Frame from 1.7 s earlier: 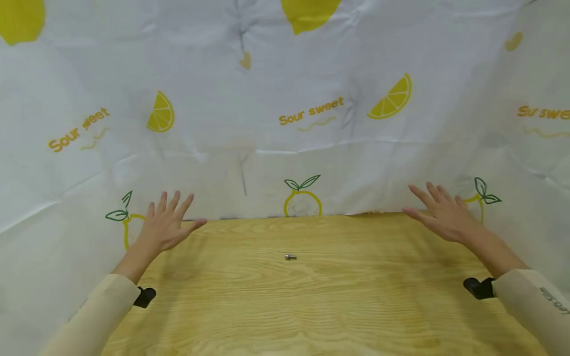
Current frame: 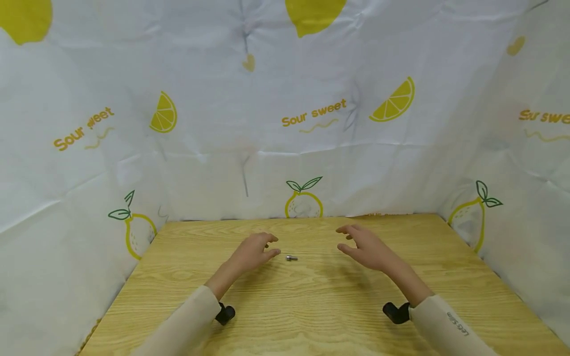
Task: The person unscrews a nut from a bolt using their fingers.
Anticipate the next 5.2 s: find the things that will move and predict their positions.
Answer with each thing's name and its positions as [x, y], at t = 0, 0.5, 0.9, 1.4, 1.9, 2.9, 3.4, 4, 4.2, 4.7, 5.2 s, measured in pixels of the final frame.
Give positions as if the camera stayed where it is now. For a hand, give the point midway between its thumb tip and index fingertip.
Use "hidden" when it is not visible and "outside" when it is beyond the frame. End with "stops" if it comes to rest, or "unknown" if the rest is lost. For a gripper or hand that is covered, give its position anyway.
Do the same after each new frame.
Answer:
small silver metal bolt: [291, 258] [292, 259] [292, 257] [295, 252] [302, 245] [298, 240] stops
small silver hex nut: [289, 258] [289, 259] [290, 257] [294, 252] [299, 246] [298, 240] stops
left hand: [286, 247] [296, 256] [297, 261] [302, 254] [307, 248] [306, 240] stops
right hand: [344, 240] [336, 242] [335, 244] [328, 245] [319, 244] [306, 241] [306, 241] [307, 241] [306, 239] [306, 238] [308, 234]

